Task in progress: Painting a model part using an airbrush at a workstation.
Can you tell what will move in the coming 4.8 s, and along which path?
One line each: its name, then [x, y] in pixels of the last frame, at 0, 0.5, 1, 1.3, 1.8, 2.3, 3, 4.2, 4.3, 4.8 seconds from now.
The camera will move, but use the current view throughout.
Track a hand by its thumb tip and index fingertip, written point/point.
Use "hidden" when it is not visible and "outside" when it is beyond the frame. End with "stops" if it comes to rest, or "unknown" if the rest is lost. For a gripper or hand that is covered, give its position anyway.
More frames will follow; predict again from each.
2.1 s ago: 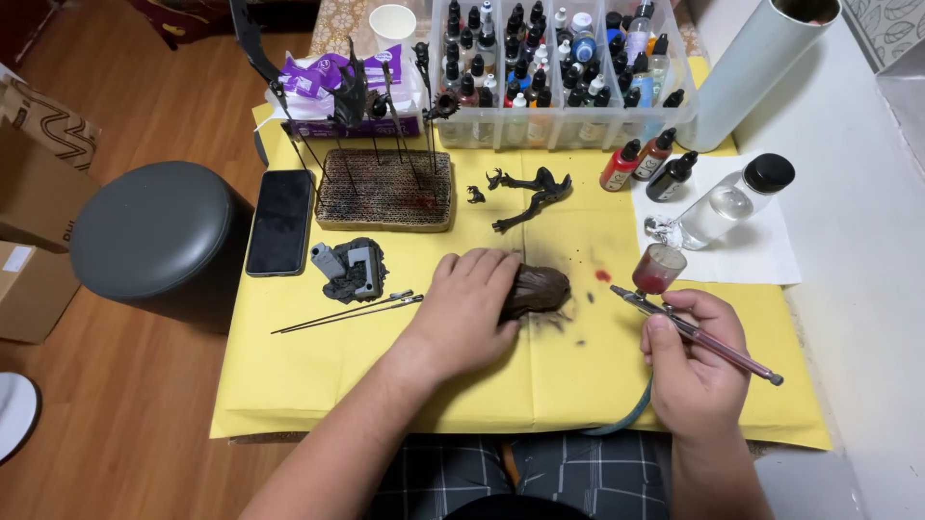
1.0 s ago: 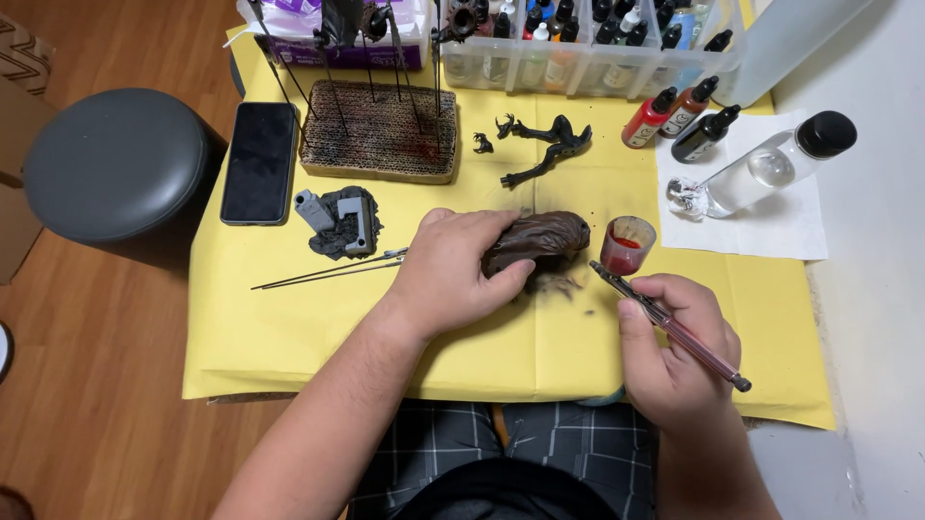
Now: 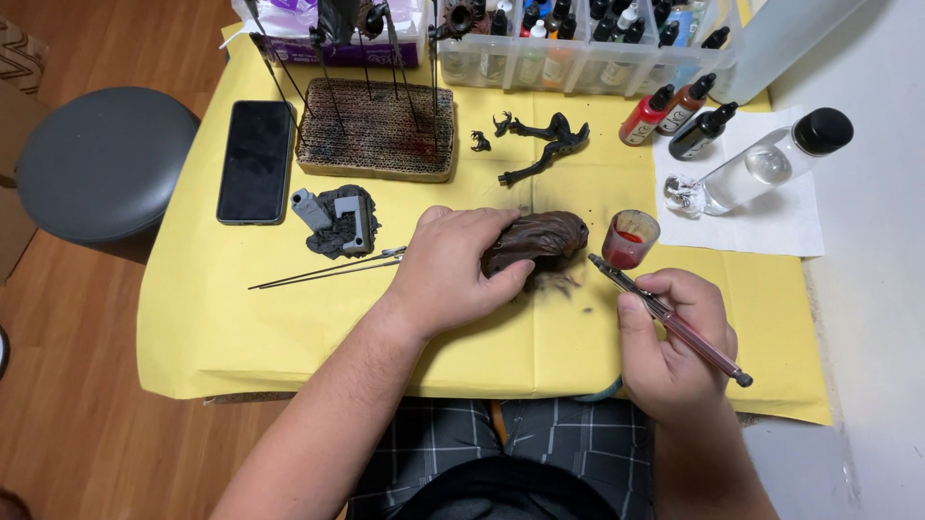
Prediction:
airbrush with red paint cup: [658, 311] [652, 314] [681, 314] [675, 308] [674, 308] [662, 299] [679, 313] [689, 308] [688, 309] [681, 305]
right hand: [637, 290]/[650, 282] [630, 292]/[641, 281] [651, 301]/[661, 280] [655, 292]/[665, 282] [651, 290]/[662, 280] [643, 279]/[653, 268] [656, 290]/[661, 274] [666, 285]/[673, 266] [664, 286]/[670, 272] [659, 281]/[668, 271]

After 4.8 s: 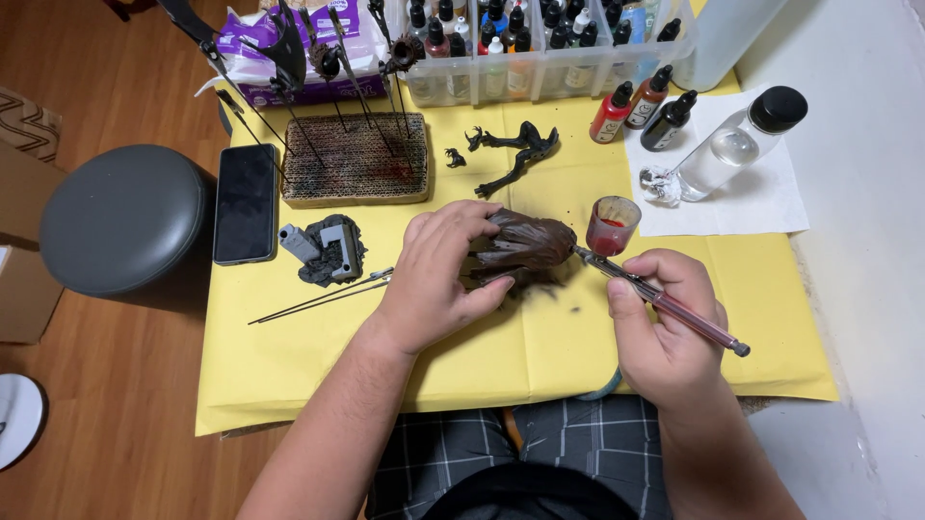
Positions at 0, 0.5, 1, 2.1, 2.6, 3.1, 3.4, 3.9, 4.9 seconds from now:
dark brown model cape: [517, 244] [513, 237] [510, 233] [514, 237] [508, 225] [508, 228] [508, 228] [508, 231] [515, 238]
airbrush with red paint cup: [650, 295] [662, 290] [650, 304] [651, 298] [660, 298] [651, 295] [651, 293] [644, 293] [680, 304]
left hand: [509, 279]/[495, 229] [501, 270]/[483, 223] [494, 261]/[480, 218] [494, 266]/[480, 223] [482, 253]/[474, 218] [484, 252]/[476, 220] [485, 252]/[477, 220] [487, 261]/[478, 224] [498, 272]/[489, 206]
right hand: [628, 273]/[635, 263] [633, 272]/[641, 250] [624, 285]/[629, 269] [629, 281]/[638, 272] [635, 279]/[642, 260] [627, 274]/[634, 260] [628, 273]/[636, 262] [620, 271]/[624, 258] [646, 292]/[651, 269]

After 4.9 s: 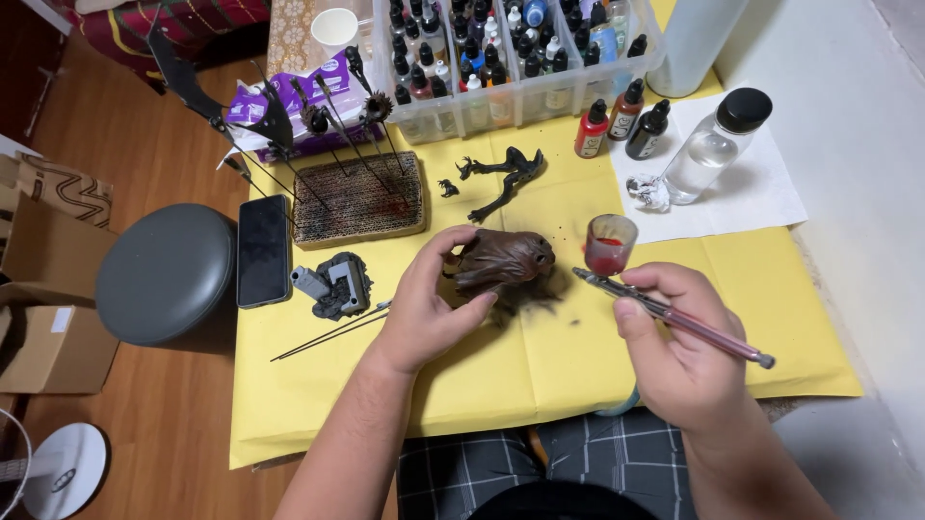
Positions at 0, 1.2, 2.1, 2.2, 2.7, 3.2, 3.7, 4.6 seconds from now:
airbrush with red paint cup: [661, 311] [653, 306] [642, 306] [639, 305] [641, 312] [637, 308] [638, 311] [628, 308]
left hand: [489, 293]/[474, 233] [500, 292]/[481, 241] [502, 293]/[485, 249] [500, 293]/[486, 249] [495, 287]/[486, 251] stops
right hand: [626, 301]/[630, 279] [623, 287]/[629, 268] [614, 289]/[621, 277] [614, 286]/[619, 274] [616, 298]/[617, 281] [611, 292]/[617, 281] [612, 292]/[618, 283] [604, 293]/[609, 282]

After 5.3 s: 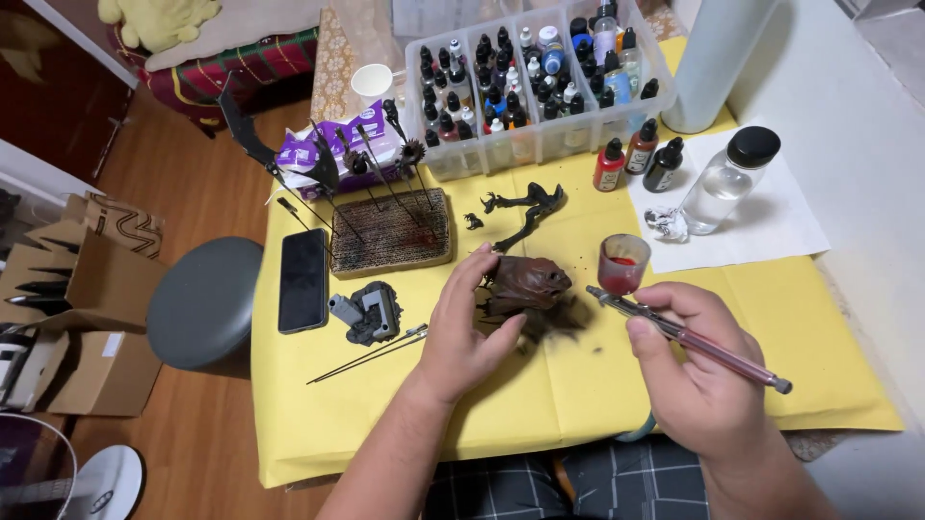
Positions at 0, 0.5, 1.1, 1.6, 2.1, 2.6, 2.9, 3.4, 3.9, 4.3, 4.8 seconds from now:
dark brown model cape: [523, 285] [525, 287] [515, 293] [516, 300] [517, 301] [517, 295] [517, 294] [517, 293] [504, 293] stops
airbrush with red paint cup: [673, 332] [655, 336] [668, 342] [641, 359] [636, 361] [641, 354] [638, 346] [633, 346] [636, 336] [620, 330] [629, 331]
right hand: [640, 322]/[646, 297] [622, 329]/[634, 309] [632, 335]/[641, 305] [608, 354]/[607, 325] [600, 355]/[609, 333] [604, 346]/[608, 316] [601, 335]/[604, 315] [599, 341]/[604, 314] [601, 330]/[606, 301] [584, 322]/[589, 299] [596, 321]/[603, 295]

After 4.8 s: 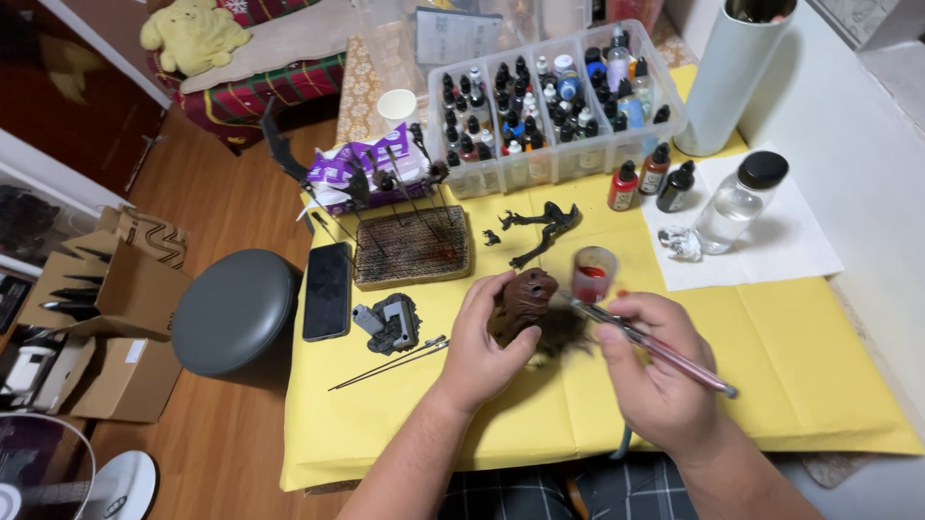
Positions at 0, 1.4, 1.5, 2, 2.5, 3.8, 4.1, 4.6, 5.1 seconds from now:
dark brown model cape: [525, 305] [530, 305] [526, 300] [521, 293] [538, 290] [554, 299] stops
airbrush with red paint cup: [642, 339] [689, 317] [689, 316] [691, 311] [709, 303] [653, 297] [645, 297] [639, 308] [643, 329]
left hand: [533, 330]/[516, 274] [518, 329]/[519, 284] [518, 323]/[517, 282] [517, 310]/[518, 286] [526, 306]/[537, 289] [535, 299]/[540, 296] stops
right hand: [609, 329]/[616, 304] [672, 313]/[683, 293] [674, 312]/[681, 293] [673, 305]/[678, 290] [687, 296]/[692, 278] [628, 289]/[626, 273] [621, 287]/[620, 273] [616, 300]/[619, 289] [618, 326]/[624, 312]

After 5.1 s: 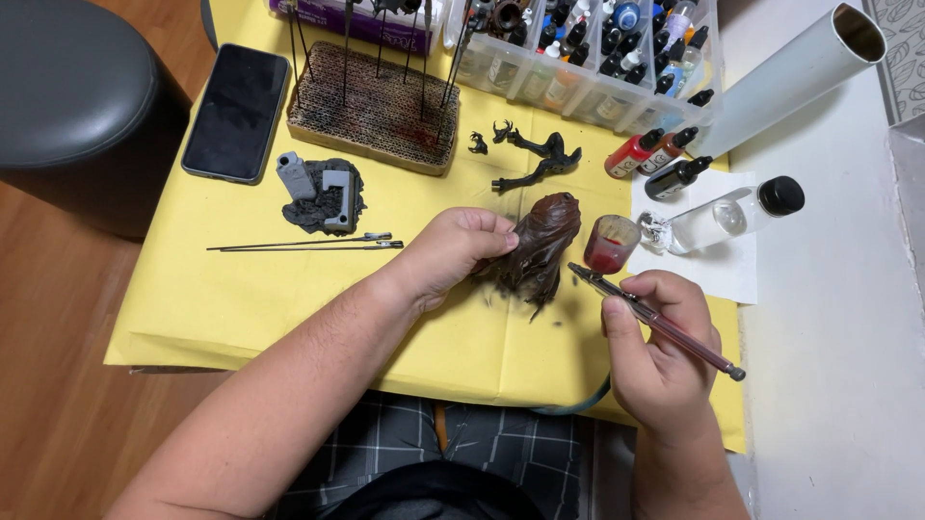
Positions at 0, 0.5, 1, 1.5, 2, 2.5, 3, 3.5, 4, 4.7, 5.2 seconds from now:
airbrush with red paint cup: [645, 313] [658, 304] [655, 305] [668, 289] [646, 316] [632, 344] [644, 332] [653, 310] [657, 302] [675, 315] [659, 298]
right hand: [619, 301]/[630, 289] [632, 286]/[644, 276] [625, 287]/[640, 278] [643, 270]/[653, 257] [621, 298]/[632, 289] [604, 334]/[615, 320] [615, 321]/[630, 311] [630, 291]/[643, 284] [632, 282]/[646, 275] [646, 301]/[656, 279] [634, 280]/[643, 265]

